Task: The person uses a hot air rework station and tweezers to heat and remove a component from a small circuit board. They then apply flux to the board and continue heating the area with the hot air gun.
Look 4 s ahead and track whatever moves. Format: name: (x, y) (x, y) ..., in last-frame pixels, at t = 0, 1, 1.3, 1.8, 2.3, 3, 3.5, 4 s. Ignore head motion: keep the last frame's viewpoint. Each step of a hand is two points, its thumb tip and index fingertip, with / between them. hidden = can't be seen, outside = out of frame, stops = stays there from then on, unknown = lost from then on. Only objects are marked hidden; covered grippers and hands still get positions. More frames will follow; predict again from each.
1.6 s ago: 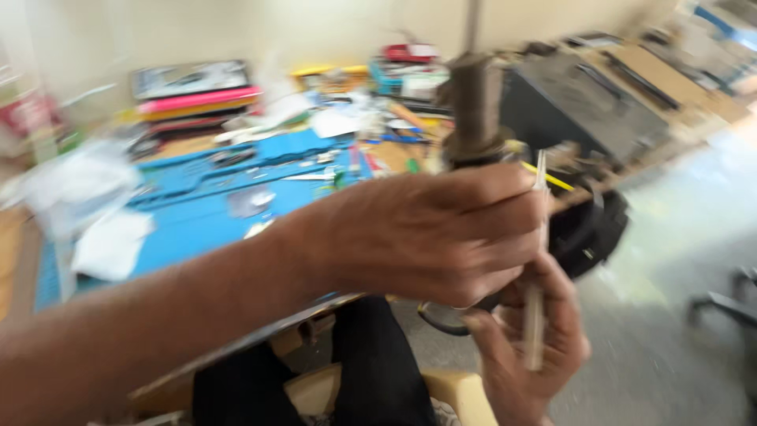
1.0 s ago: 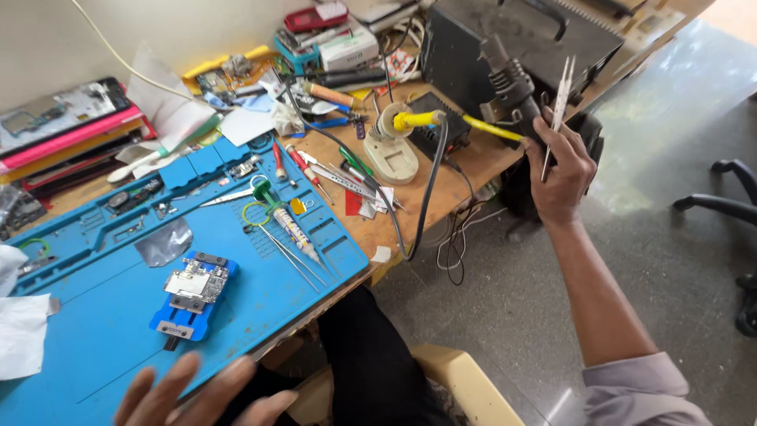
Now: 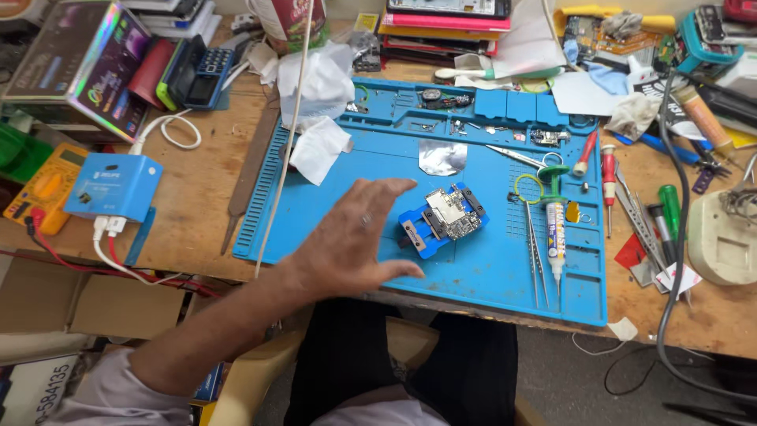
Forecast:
long silver tweezers: hidden (472, 290) (464, 291) (449, 290) (440, 289) (440, 288) (440, 290) (461, 295)
blue circuit board holder: (440, 221) (396, 206) (397, 204) (397, 208) (394, 210) stops
left hand: (410, 278)/(402, 193) (379, 249)/(397, 207) (378, 246)/(398, 212) (381, 248)/(384, 215) (380, 249)/(382, 213) unknown
right hand: (623, 226)/(624, 201) (460, 291)/(468, 268) (453, 295)/(458, 274) (438, 294)/(444, 272) (430, 294)/(431, 272) (430, 294)/(429, 273) (431, 294)/(432, 276) (454, 293)/(460, 277)

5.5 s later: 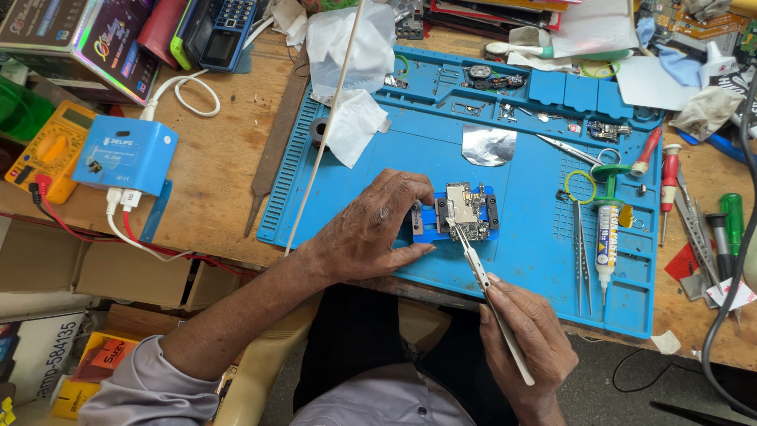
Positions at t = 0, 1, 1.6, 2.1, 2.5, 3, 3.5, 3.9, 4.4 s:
long silver tweezers: (491, 296) (493, 298) (495, 298) (493, 296) (488, 296) (477, 299) (478, 299) (517, 304) (628, 313)
left hand: (428, 251)/(429, 199) (428, 252)/(430, 199) (430, 252)/(430, 200) (430, 253)/(433, 202) (430, 252)/(436, 199) (430, 253)/(455, 207) (427, 252)/(449, 207) (429, 253)/(441, 197) (431, 250)/(433, 187)
right hand: (482, 304)/(493, 289) (481, 303)/(492, 287) (485, 302)/(496, 286) (485, 301)/(496, 285) (476, 305)/(485, 288) (468, 307)/(466, 297) (469, 305)/(469, 297) (509, 308)/(522, 294) (625, 314)/(620, 301)

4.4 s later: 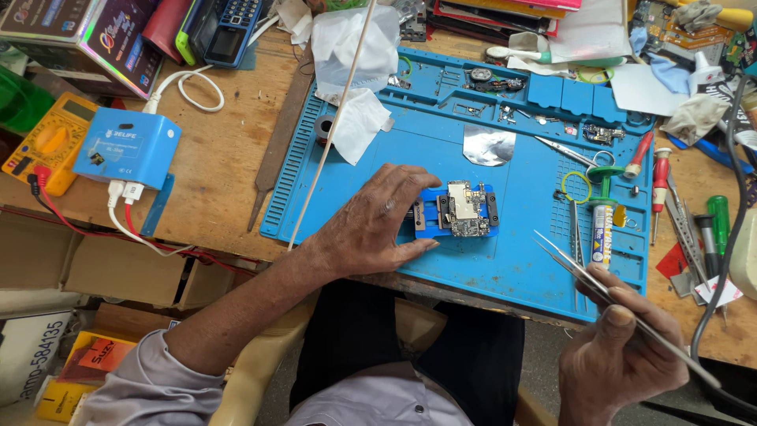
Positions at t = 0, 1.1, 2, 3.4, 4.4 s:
long silver tweezers: (621, 308) (630, 299) (574, 223) stops
left hand: (431, 247)/(435, 185) (432, 248)/(435, 190) (406, 223)/(401, 204) (405, 233)/(406, 184) (418, 234)/(408, 185)
right hand: (618, 309)/(612, 296) (637, 303)/(630, 295) (525, 262)/(538, 237) (469, 253)/(510, 174) (503, 275)/(537, 186)

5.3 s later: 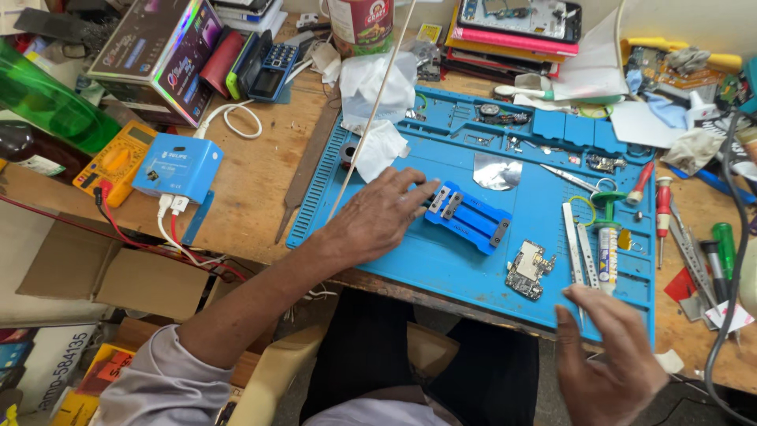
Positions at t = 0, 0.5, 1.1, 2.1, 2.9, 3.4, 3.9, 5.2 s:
blue circuit board holder: (466, 218) (468, 217) (470, 217) (470, 217) (439, 228) (257, 125) (271, 160) (267, 176)
small phone circuit board: (529, 269) (529, 269) (529, 269) (529, 269) (529, 269) (529, 269) (529, 269) (511, 261)
left hand: (417, 213)/(432, 183) (416, 205)/(438, 185) (402, 216)/(430, 182) (432, 249)/(459, 231) (407, 252)/(400, 172) (236, 131)/(251, 114) (286, 181)/(248, 144) (456, 266)/(452, 256)
right hand: (560, 307)/(575, 295) (541, 318)/(554, 302) (545, 325)/(556, 309) (541, 321)/(555, 303) unknown

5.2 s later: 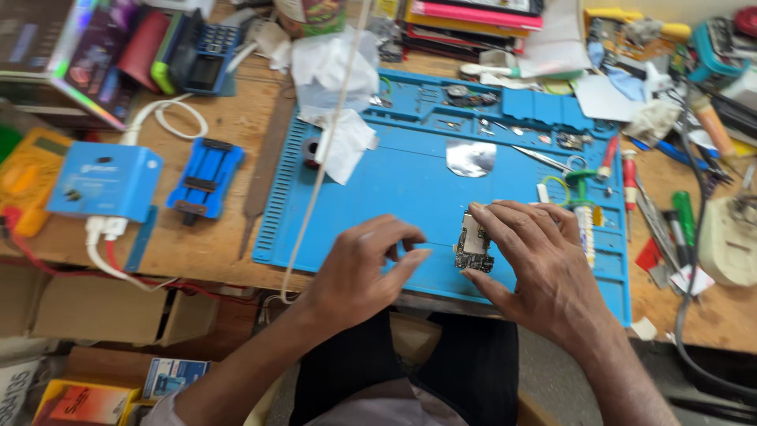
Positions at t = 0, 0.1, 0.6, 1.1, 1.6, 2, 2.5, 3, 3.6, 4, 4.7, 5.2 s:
small phone circuit board: (474, 243) (470, 238) (455, 235) (510, 218) (512, 212) (464, 223) (433, 243) (433, 243) (433, 243) (433, 243) (429, 233) (429, 229)
narrow metal shield strip: hidden hidden (435, 231) (433, 221) (379, 180) (365, 188) (349, 197) (347, 193) stops
left hand: (422, 255)/(416, 243) (440, 251)/(430, 238) (434, 228)/(437, 243) (424, 213)/(434, 223) (371, 183)/(377, 171) (346, 173)/(362, 159) (342, 187)/(364, 165) (351, 206)/(369, 185) (352, 213)/(354, 203) (367, 217)/(343, 224) (413, 240)/(419, 189) (411, 237)/(415, 189)
right hand: (468, 275)/(476, 204) (460, 272)/(468, 204) (449, 272)/(466, 200) (554, 216)/(510, 174) (558, 210)/(509, 178) (467, 260)/(462, 185) (452, 267)/(438, 207) (484, 256)/(486, 214) (543, 278)/(546, 273) (540, 277)/(552, 278) (529, 284)/(551, 280) (532, 284)/(547, 280)

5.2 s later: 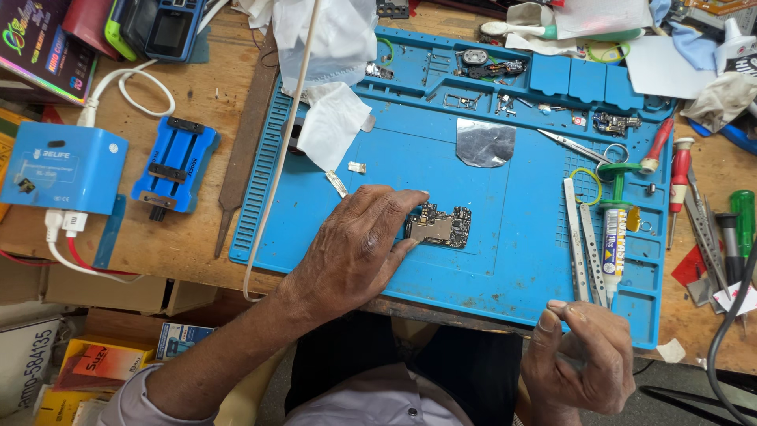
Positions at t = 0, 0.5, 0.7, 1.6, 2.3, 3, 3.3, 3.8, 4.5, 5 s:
flux syringe with green plunger: (615, 240) (615, 240) (615, 240) (615, 240) (712, 228) (554, 251) (542, 250) (534, 246) (527, 244) (525, 245)
left hand: (414, 247)/(421, 195) (413, 245)/(420, 194) (408, 248)/(415, 195) (409, 225)/(403, 220) (408, 239)/(404, 196) (417, 242)/(423, 182) (415, 245)/(423, 185) stops
right hand: (553, 310)/(573, 311) (560, 307)/(570, 311) (561, 306)/(571, 309) outside (701, 236)/outside (553, 250)/(658, 270) (540, 252)/(636, 272) (529, 251)/(619, 268) (519, 249)/(600, 265) (517, 249)/(598, 266)

